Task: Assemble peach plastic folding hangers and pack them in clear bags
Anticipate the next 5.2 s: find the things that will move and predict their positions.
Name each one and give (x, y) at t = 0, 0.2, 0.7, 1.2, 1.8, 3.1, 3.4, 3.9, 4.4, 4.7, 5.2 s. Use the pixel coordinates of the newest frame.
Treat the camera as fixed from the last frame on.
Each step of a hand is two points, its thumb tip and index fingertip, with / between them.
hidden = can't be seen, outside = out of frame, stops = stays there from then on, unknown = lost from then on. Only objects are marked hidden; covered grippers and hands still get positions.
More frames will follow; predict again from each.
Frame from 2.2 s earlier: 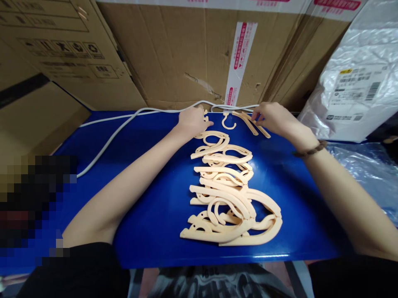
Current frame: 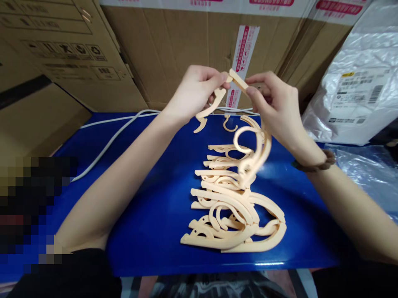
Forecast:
peach folding hanger: (255, 132) (264, 125) (293, 127) (290, 104) (234, 95) (235, 133) (235, 134) (236, 121) (236, 113) (238, 97) (267, 101)
left hand: (226, 77)/(229, 92) (237, 81)/(237, 102) (215, 112)/(214, 116) (231, 82)/(245, 122) (240, 110)/(237, 102) (227, 133)/(233, 130) (226, 134)/(233, 131) (236, 125)/(235, 122) (241, 88)/(228, 114) (228, 95)/(225, 110) (232, 103)/(229, 115)
right hand: (245, 91)/(242, 90) (249, 89)/(250, 93) (267, 84)/(253, 93) (313, 67)/(313, 50) (256, 96)/(255, 91) (254, 118)/(259, 122) (245, 125)/(251, 119) (248, 121)/(256, 115) (228, 113)/(229, 116) (245, 100)/(243, 98) (253, 95)/(251, 104)

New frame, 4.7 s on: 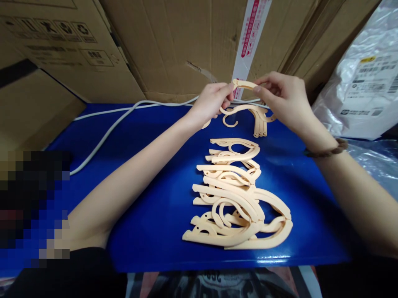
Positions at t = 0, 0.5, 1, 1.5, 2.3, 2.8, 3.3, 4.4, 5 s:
peach folding hanger: (244, 86) (276, 90) (285, 83) (262, 79) hidden hidden hidden hidden hidden
peach hanger arm: hidden hidden hidden hidden (273, 100) (285, 108) (271, 119) (264, 124) (265, 124)
peach hanger hook: hidden (237, 102) (233, 117) (232, 117) stops
peach hanger end piece: hidden hidden hidden hidden (233, 94) (210, 115) (203, 115) (199, 118) hidden
left hand: (234, 83)/(230, 101) (238, 93)/(234, 107) (245, 91)/(237, 112) (237, 78)/(238, 93) (235, 85)/(234, 103) (219, 115)/(217, 105) (209, 125)/(210, 112) (244, 129)/(253, 127) (218, 135)/(218, 135)
right hand: (252, 89)/(250, 87) (261, 84)/(259, 94) (282, 60)/(289, 58) (272, 80)/(267, 71) (267, 81)/(260, 91) (281, 109)/(280, 108) (273, 129)/(265, 129) (269, 135)/(260, 131) (238, 136)/(237, 129)

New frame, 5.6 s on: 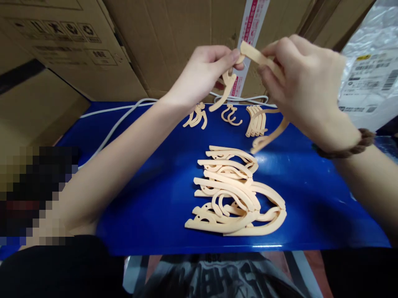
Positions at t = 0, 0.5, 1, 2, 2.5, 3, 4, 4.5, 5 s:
peach folding hanger: (271, 83) (322, 115) (286, 103) (245, 108) (219, 127) (244, 108) (287, 117) (282, 92) (258, 94)
peach hanger hook: hidden hidden hidden hidden hidden hidden (238, 88) (228, 118) hidden
peach hanger end piece: hidden (210, 100) (200, 111) (200, 111) (200, 111) hidden hidden hidden hidden
left hand: (241, 52)/(242, 71) (213, 82)/(210, 97) (225, 81)/(227, 112) (226, 123)/(245, 113) (236, 91)/(232, 109) (239, 88)/(241, 104) (231, 94)/(228, 100) (242, 99)/(236, 112) (240, 108)/(247, 106)
right hand: (259, 66)/(259, 56) (284, 76)/(271, 86) (323, 55)/(324, 51) (260, 103)/(258, 113) (263, 108)/(274, 113) unknown

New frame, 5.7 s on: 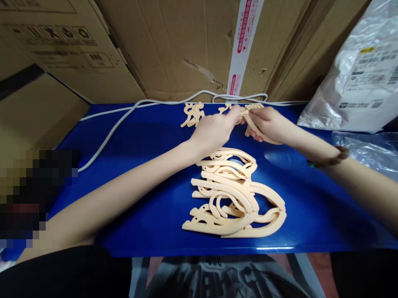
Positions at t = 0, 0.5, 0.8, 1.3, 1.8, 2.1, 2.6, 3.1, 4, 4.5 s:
peach folding hanger: (224, 205) (224, 205) (224, 205) (224, 205) (224, 205) (233, 193) (271, 137) (290, 133) (261, 78) (247, 93)
peach hanger arm: hidden (289, 105) (275, 115) (270, 118) stops
peach hanger end piece: hidden (190, 104) (188, 114) (190, 109) hidden hidden hidden hidden hidden hidden
left hand: (235, 115)/(236, 115) (191, 100)/(193, 105) (193, 104)/(184, 105) (202, 119)/(189, 108) (211, 121)/(203, 110) (222, 118)/(219, 120) (241, 104)/(238, 109) (258, 59)/(247, 97) (242, 90)/(246, 116) (246, 125)/(261, 109)
right hand: (248, 111)/(243, 123) (285, 108)/(285, 106) (281, 125)/(275, 125) (276, 122)/(267, 108) (225, 191)/(239, 179) (235, 165)/(238, 166) (259, 106)/(266, 104) (257, 69)/(256, 74) (346, 27)/(359, 16) (265, 91)/(269, 94)

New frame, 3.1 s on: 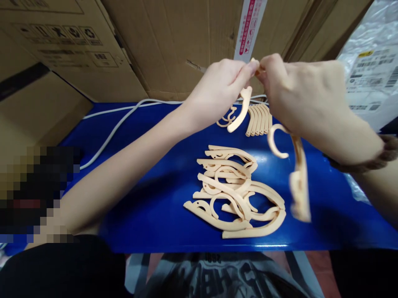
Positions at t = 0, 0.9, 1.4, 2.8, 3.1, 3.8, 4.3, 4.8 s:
peach folding hanger: (289, 132) (261, 80) (248, 95) (252, 110) (249, 107) (239, 102) (258, 78) (297, 117)
left hand: (259, 61)/(248, 98) (243, 91)/(246, 116) (246, 125)/(261, 110) (244, 126)/(258, 119) (244, 123)/(256, 117) (248, 99)/(248, 98) (240, 68)/(228, 90) (232, 94)/(233, 104)
right hand: (258, 71)/(257, 76) (343, 32)/(354, 23) (266, 93)/(269, 95) (272, 110)/(273, 106) (270, 113)/(267, 109) (268, 114)/(266, 107) (262, 83)/(263, 96) (268, 86)/(261, 91)

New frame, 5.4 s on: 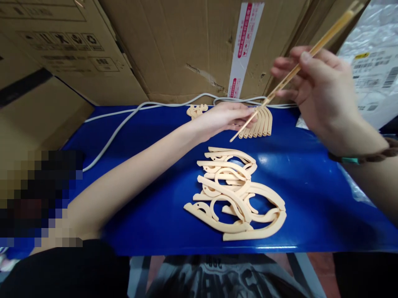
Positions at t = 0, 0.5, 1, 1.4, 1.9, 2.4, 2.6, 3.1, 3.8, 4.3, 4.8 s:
peach folding hanger: (289, 79) (278, 83) (243, 83) (241, 106) hidden hidden hidden hidden hidden hidden hidden
peach folding hanger: (223, 207) (223, 207) (223, 207) (223, 207) (223, 207) (223, 207) (223, 207) (223, 207) (224, 203) (262, 146) (323, 106)
peach hanger arm: hidden hidden hidden hidden (283, 93) (276, 120) (274, 120) (270, 121) stops
left hand: (252, 104)/(256, 116) (255, 104)/(260, 116) (237, 72)/(239, 90) (235, 88)/(228, 101) (204, 104)/(203, 104) (228, 124)/(229, 123) (236, 131)/(237, 121) (240, 137)/(243, 127) (229, 128)/(232, 122) (244, 89)/(249, 110) (211, 73)/(217, 96)
right hand: (296, 56)/(294, 55) (279, 70)/(297, 56) (262, 84)/(265, 88) (241, 104)/(241, 118) (283, 99)/(285, 97) (282, 123)/(274, 122) (278, 123)/(273, 121) (273, 128)/(268, 125) (215, 200)/(221, 176) (251, 104)/(257, 87) (270, 66)/(265, 78)

